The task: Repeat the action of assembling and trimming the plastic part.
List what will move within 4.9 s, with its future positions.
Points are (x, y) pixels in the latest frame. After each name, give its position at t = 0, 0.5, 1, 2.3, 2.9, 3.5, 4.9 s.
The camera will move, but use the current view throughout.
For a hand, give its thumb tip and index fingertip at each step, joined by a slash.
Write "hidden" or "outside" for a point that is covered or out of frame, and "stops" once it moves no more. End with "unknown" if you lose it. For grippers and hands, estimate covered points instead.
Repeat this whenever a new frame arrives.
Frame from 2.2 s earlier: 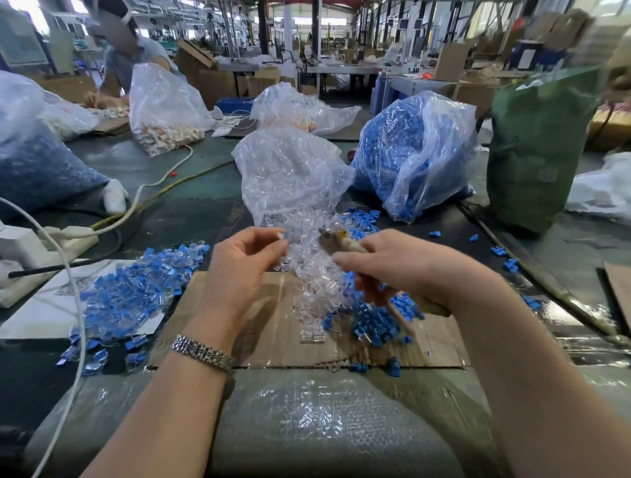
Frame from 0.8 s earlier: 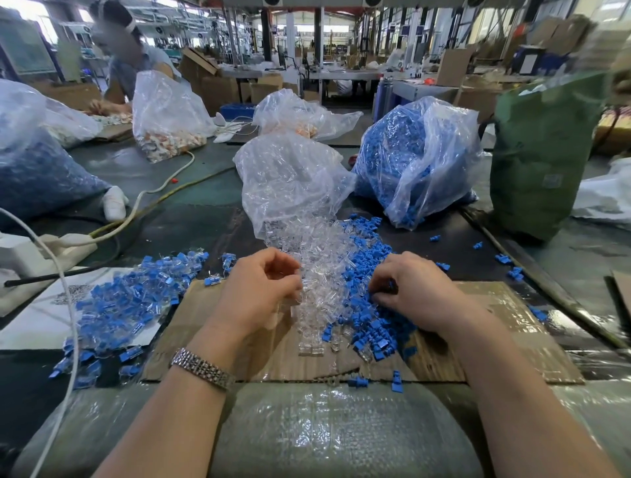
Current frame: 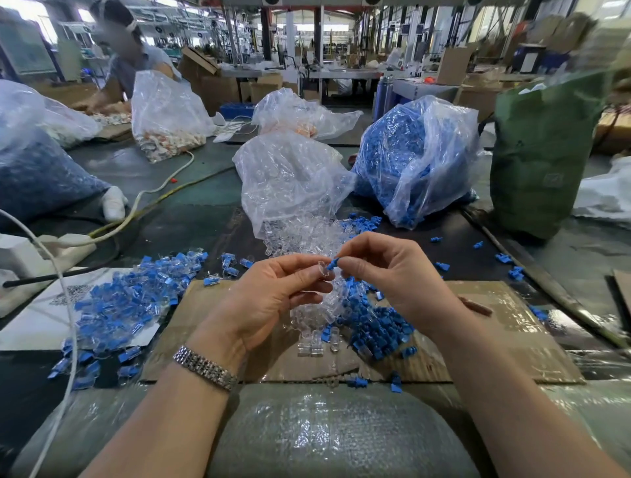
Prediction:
cutting pliers with red and taped handles: (465, 304) (465, 304) (403, 279) (342, 269) (365, 256) (404, 279) (440, 292)
small blue and clear plastic part: (329, 266) (328, 273) (321, 261) (312, 251) hidden hidden hidden
left hand: (318, 272)/(331, 262) (322, 280)/(332, 267) (314, 270)/(323, 258) (309, 261)/(316, 247) (275, 249)/(273, 246) (294, 276)/(296, 275) (308, 266)/(319, 261)
right hand: (340, 265)/(338, 263) (333, 273)/(332, 272) (395, 291)/(418, 287) (319, 275)/(334, 309) (342, 265)/(364, 290) (388, 288)/(421, 282) (317, 261)/(317, 260)

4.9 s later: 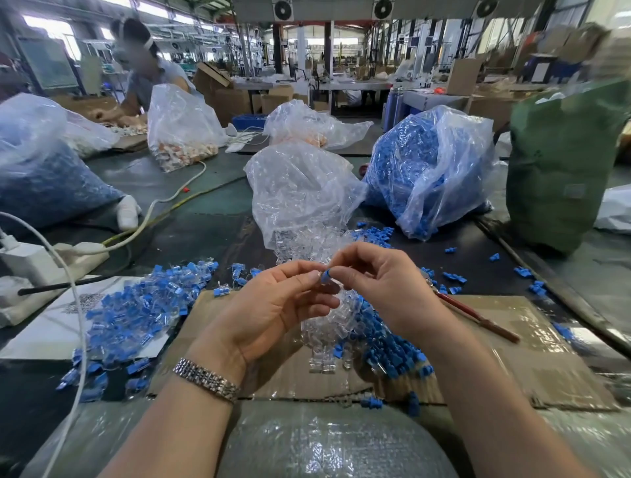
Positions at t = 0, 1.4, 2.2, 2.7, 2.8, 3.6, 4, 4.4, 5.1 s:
cutting pliers with red and taped handles: (459, 309) (414, 291) (353, 286) (347, 291) (349, 291) (419, 294) (429, 299) (442, 306) (473, 322)
small blue and clear plastic part: (325, 276) (323, 269) (319, 259) (322, 270) (322, 270) hidden hidden hidden hidden
left hand: (320, 278)/(331, 273) (319, 280)/(327, 269) (314, 272)/(319, 258) (321, 279)/(327, 267) (322, 280)/(328, 268) (305, 327)/(309, 318) (317, 320)/(317, 313) (319, 314)/(320, 306) (320, 290)/(326, 275)
right hand: (329, 273)/(330, 273) (404, 310)/(430, 299) (340, 303)/(345, 314) (322, 290)/(347, 330) (322, 290)/(345, 328) (403, 299)/(437, 293) (394, 306)/(400, 292) (392, 313)/(398, 310) (354, 280)/(349, 277)

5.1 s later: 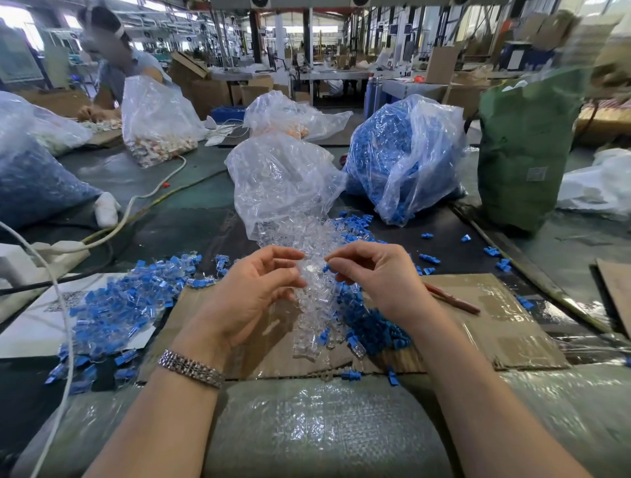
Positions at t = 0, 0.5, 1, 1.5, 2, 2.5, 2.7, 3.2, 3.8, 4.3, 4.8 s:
cutting pliers with red and taped handles: (442, 296) (442, 296) (442, 296) (395, 273) (385, 248) (325, 278) (321, 278) (377, 279) (411, 287) (448, 328) (448, 328)
small blue and clear plastic part: (326, 267) (315, 268) (312, 277) (310, 270) (298, 250) (301, 254) (302, 255) (252, 261) hidden hidden hidden
left hand: (299, 274)/(304, 261) (301, 272)/(313, 264) (305, 281)/(315, 271) (305, 280)/(315, 269) (295, 265)/(301, 252) (299, 266)/(306, 252) (300, 268)/(307, 253) (250, 263)/(253, 259) (297, 356)/(293, 338) (304, 351)/(299, 332) (293, 345)/(292, 326)
right hand: (331, 264)/(327, 261) (324, 266)/(321, 263) (320, 275)/(315, 272) (381, 275)/(409, 267) (372, 261)/(385, 277) (317, 292)/(328, 304) (307, 282)/(329, 308) (363, 288)/(391, 288) (400, 281)/(416, 269) (368, 304)/(368, 305) (365, 301)/(365, 298)

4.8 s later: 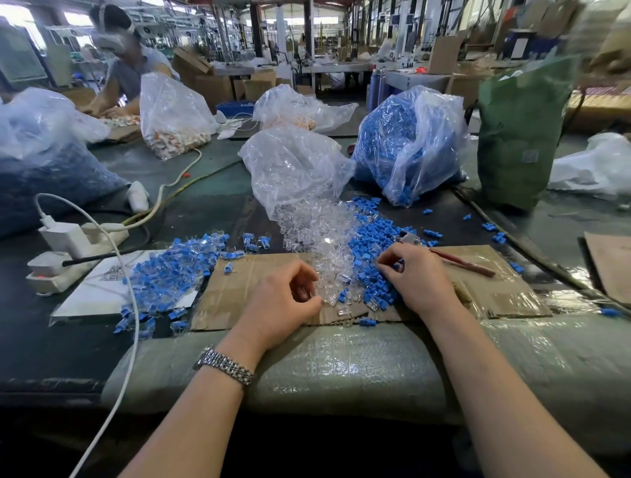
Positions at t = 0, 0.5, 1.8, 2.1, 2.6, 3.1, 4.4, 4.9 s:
cutting pliers with red and taped handles: (449, 261) (449, 261) (449, 261) (449, 261) (449, 261) (407, 235) (334, 240) (414, 241)
small blue and clear plastic part: hidden hidden (330, 242) (327, 246) (325, 243) (319, 237) (313, 233) hidden
left hand: (318, 300)/(317, 284) (305, 287)/(310, 276) (321, 255)/(328, 245) (324, 256)/(329, 245) (319, 253)/(326, 241) (316, 248)/(320, 237) (314, 241)/(317, 229) (315, 276)/(320, 271)
right hand: (377, 266)/(377, 264) (380, 257)/(378, 253) (339, 241)/(336, 237) (334, 245)/(331, 243) (395, 240)/(417, 225) (414, 256)/(434, 256) (323, 256)/(342, 284) (403, 249)/(434, 253)

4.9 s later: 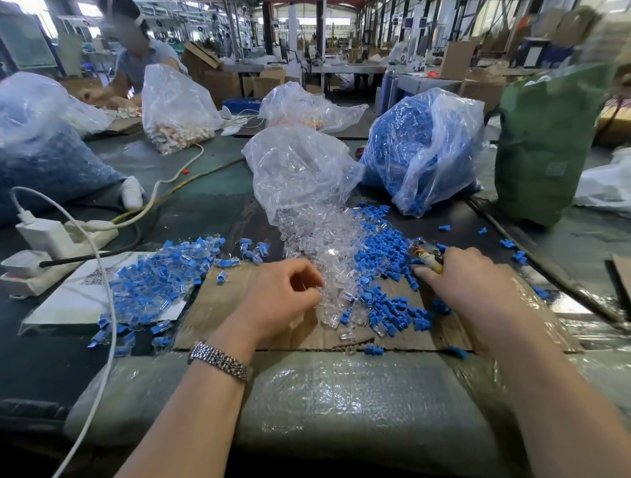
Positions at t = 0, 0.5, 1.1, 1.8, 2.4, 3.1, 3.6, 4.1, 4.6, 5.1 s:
cutting pliers with red and taped handles: (432, 262) hidden hidden (459, 287) (423, 272) (360, 278) (353, 276) (388, 255) (428, 273) (422, 262)
small blue and clear plastic part: hidden hidden (359, 261) (331, 268) (329, 263) (318, 249) (324, 255) (267, 248) hidden hidden
left hand: (316, 293)/(322, 288) (319, 281)/(319, 274) (316, 266)/(325, 259) (327, 279)/(338, 268) (324, 275)/(334, 263) (314, 261)/(321, 248) (323, 265)/(328, 253) (267, 253)/(270, 242) (324, 299)/(328, 294) (334, 296)/(331, 293)
right hand: (415, 265)/(449, 272) (408, 277)/(411, 275) (359, 267)/(364, 264) (335, 260)/(328, 263) (417, 285)/(445, 287) (347, 296)/(354, 312) (336, 286)/(350, 312) (369, 267)/(394, 286) (411, 278)/(445, 272) (405, 312)/(415, 311)

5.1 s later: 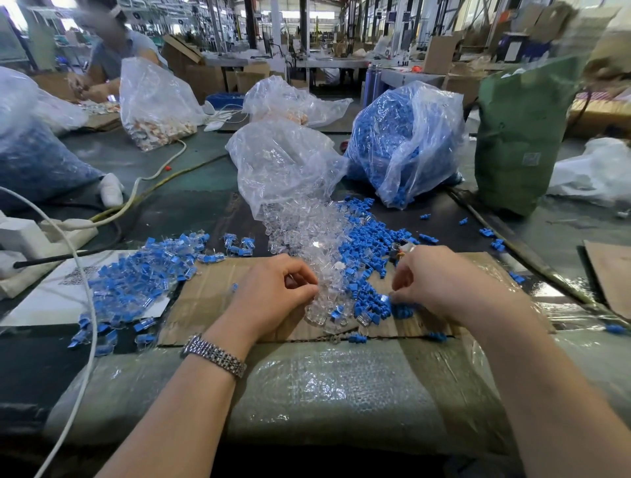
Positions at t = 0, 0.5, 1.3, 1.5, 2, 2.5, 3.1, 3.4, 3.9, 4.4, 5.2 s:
cutting pliers with red and taped handles: (404, 251) (404, 251) (404, 251) (404, 251) (417, 239) (336, 266) (335, 260) (408, 256) (412, 258) (454, 281) (454, 281)
small blue and clear plastic part: hidden hidden (317, 263) (320, 259) (310, 245) (305, 244) (292, 242) hidden hidden hidden hidden
left hand: (319, 287)/(316, 285) (313, 279)/(311, 271) (315, 275)/(320, 263) (312, 271)/(320, 261) (302, 256)/(309, 246) (301, 254)/(306, 241) (298, 251)/(296, 241) (279, 258)/(287, 249) (310, 277)/(313, 271) (313, 280)/(311, 271) (301, 266)/(300, 254)
right hand: (389, 301)/(397, 299) (366, 253)/(366, 258) (320, 261)/(318, 258) (376, 244)/(387, 230) (407, 257)/(424, 270) (324, 286)/(331, 303) (319, 268)/(334, 294) (395, 266)/(427, 269) (392, 265)/(419, 252) (387, 263)/(387, 264) (331, 251)/(331, 250)

